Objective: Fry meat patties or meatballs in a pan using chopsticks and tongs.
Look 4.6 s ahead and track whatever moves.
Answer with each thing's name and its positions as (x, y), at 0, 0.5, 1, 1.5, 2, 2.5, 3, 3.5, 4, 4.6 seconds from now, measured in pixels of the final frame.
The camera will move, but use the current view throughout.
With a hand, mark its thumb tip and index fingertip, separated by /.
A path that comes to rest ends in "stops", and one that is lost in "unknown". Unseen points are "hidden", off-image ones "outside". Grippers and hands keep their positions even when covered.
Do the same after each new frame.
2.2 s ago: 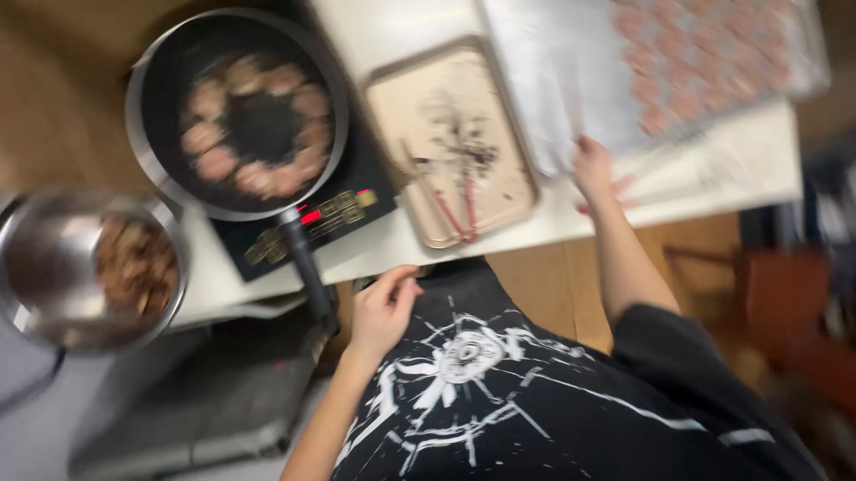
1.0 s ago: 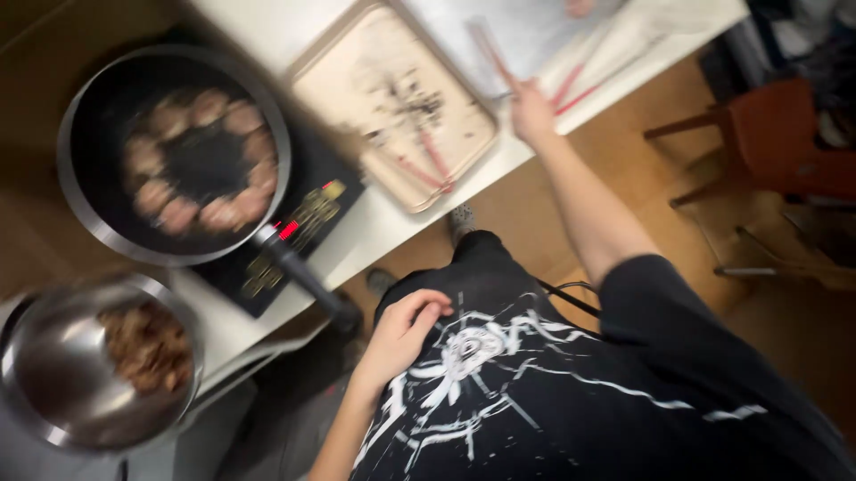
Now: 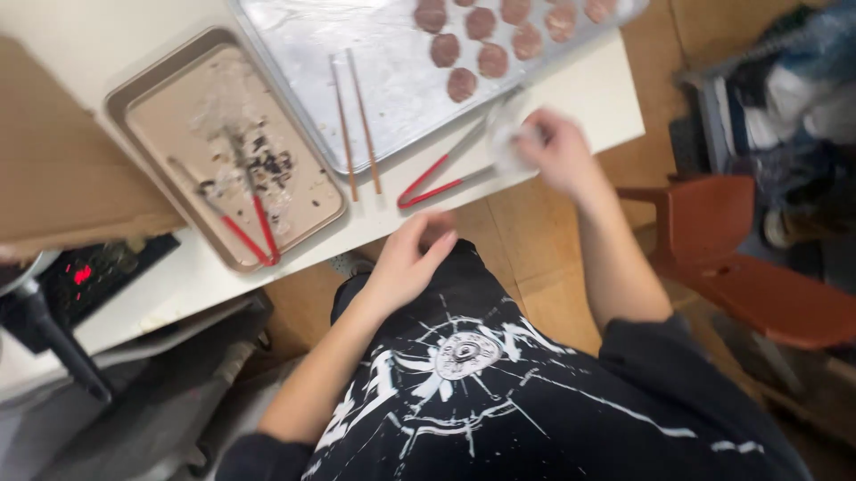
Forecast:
left hand: (452, 239)/(448, 220) (297, 287)/(292, 275) (208, 399)/(198, 404) (183, 436)/(175, 441) (122, 429)/(90, 402) outside outside outside outside outside
right hand: (520, 144)/(524, 136) (354, 274)/(360, 265) (211, 381)/(205, 379) (208, 417)/(218, 413) (128, 435)/(133, 431) outside/(10, 453) outside outside outside outside

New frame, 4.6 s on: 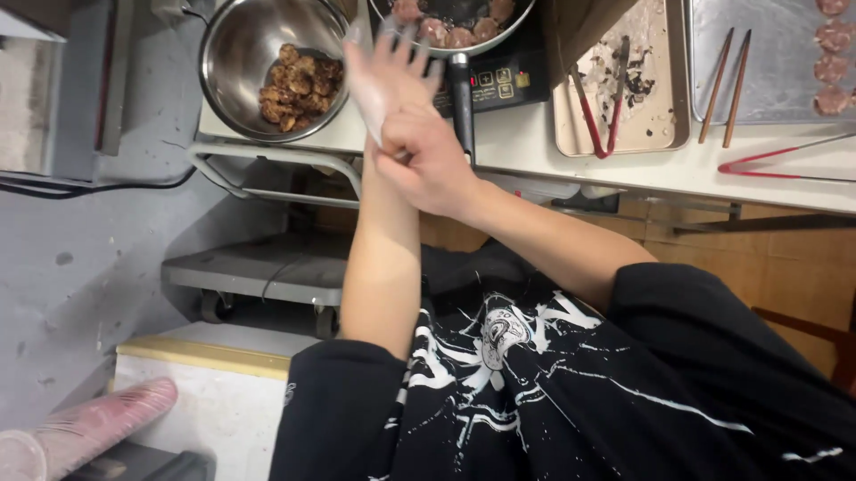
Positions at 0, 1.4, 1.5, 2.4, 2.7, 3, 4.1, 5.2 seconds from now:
pair of wooden chopsticks: (725, 87) (725, 87) (743, 75) (605, 22) (558, 4) outside outside outside
left hand: (350, 40)/(393, 16) (317, 132)/(344, 165) (358, 161)/(370, 196) (394, 158)/(407, 167) (368, 159)/(382, 167) (337, 157)/(354, 164) (325, 159)/(342, 166) (324, 90)/(343, 94)
right hand: (379, 156)/(406, 156) (644, 132)/(637, 117) (761, 93)/(770, 61) outside outside outside outside outside

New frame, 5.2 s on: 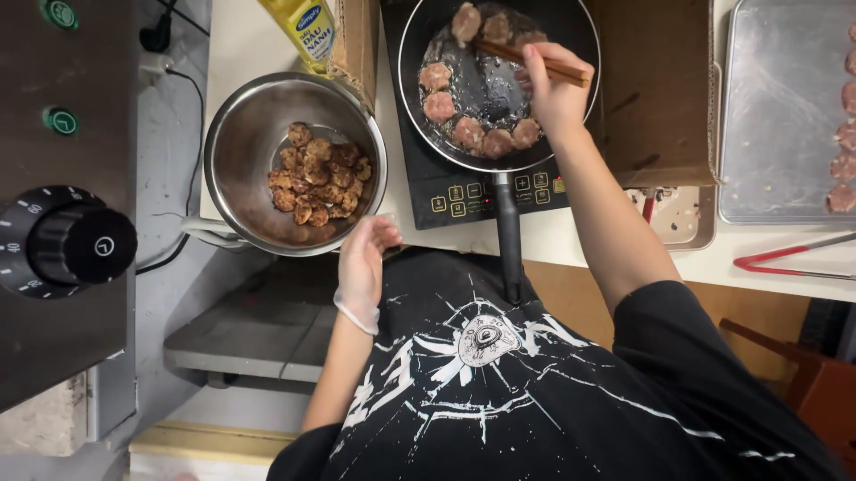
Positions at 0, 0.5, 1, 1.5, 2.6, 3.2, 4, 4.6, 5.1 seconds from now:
pair of wooden chopsticks: (532, 61) (532, 60) (493, 73) (554, 40) (566, 72) (530, 78) (551, 26) (592, 73) (542, 96)
small round meat patty: (465, 23) (460, 31) (468, 17) (489, 17) (455, 30) stops
left hand: (364, 222)/(385, 223) (362, 235)/(386, 235) (384, 221)/(410, 225) (374, 231)/(398, 233) (360, 239)/(385, 241) (375, 232)/(398, 238) stops
right hand: (527, 50)/(524, 52) (527, 47)/(527, 45) (482, 96)/(489, 82) (565, 29)/(564, 30) (587, 55)/(570, 62) (515, 100)/(522, 86) (555, 7)/(547, 28) (620, 48)/(601, 65) (530, 119)/(532, 104)

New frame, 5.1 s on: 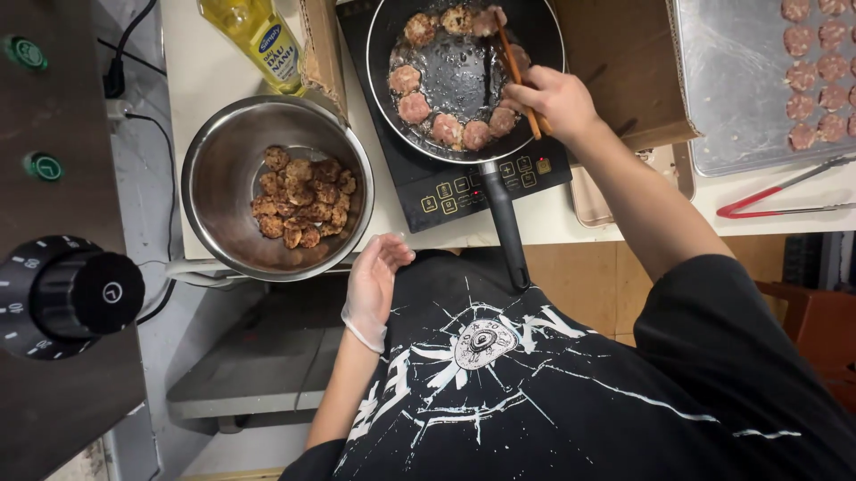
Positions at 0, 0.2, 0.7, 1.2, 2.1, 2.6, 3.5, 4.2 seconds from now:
pair of wooden chopsticks: (518, 80) (513, 67) (554, 21) (539, 88) (570, 45) (576, 68) (548, 84) (536, 88)
small round meat patty: (488, 20) (481, 20) (483, 26) (472, 54) (492, 29) stops
right hand: (507, 105)/(507, 91) (500, 88)/(508, 78) outside/(559, 10) (545, 84)/(543, 84) (581, 19)/(564, 35) (594, 46)/(569, 58) (572, 63)/(550, 79) (548, 70)/(531, 87)

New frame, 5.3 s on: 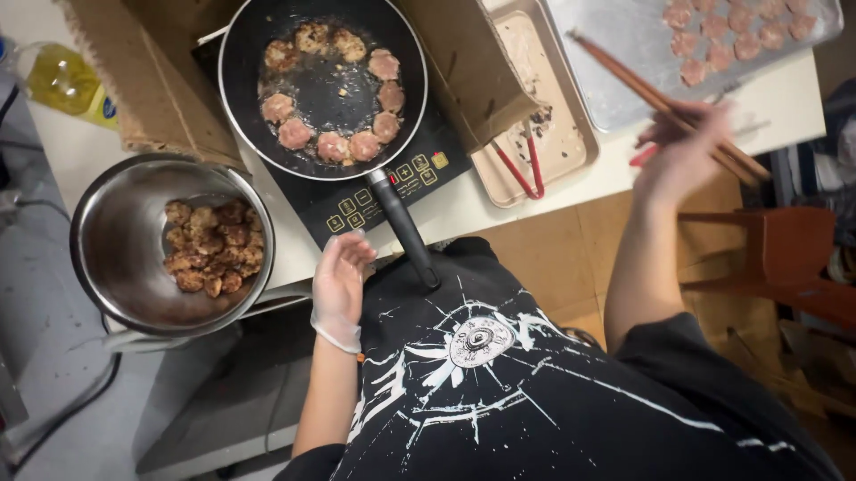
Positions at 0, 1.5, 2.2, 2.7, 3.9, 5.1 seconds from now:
pair of wooden chopsticks: (666, 107) (382, 116) (375, 116) (383, 111) (464, 94) (373, 114)
left hand: (335, 240)/(356, 239) (278, 265)/(304, 260) (274, 265)/(300, 261) (275, 263)/(299, 259) (276, 256)/(300, 253) (269, 273)/(294, 270)
right hand: (726, 110)/(684, 110) (383, 106)/(380, 113) (374, 103)/(371, 113) (387, 98)/(381, 110) (523, 93)/(495, 97) (369, 102)/(367, 108)

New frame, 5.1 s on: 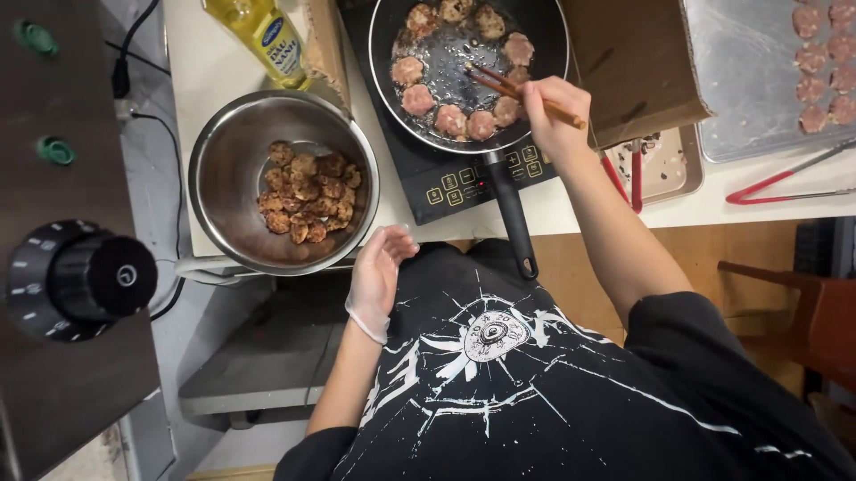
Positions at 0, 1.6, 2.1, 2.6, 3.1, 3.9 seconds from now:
pair of wooden chopsticks: (527, 96) (546, 95) (530, 98) (522, 100) (533, 97) (527, 84)
left hand: (380, 231)/(403, 234) (377, 227)/(400, 229) (396, 222)/(420, 224) (388, 228)/(411, 230) (390, 225)/(413, 228) (384, 227)/(406, 230)
right hand: (529, 83)/(522, 89) (563, 79)/(544, 93) (531, 89)/(528, 92) (528, 85)/(518, 97) (537, 85)/(530, 93) (535, 71)/(525, 85)

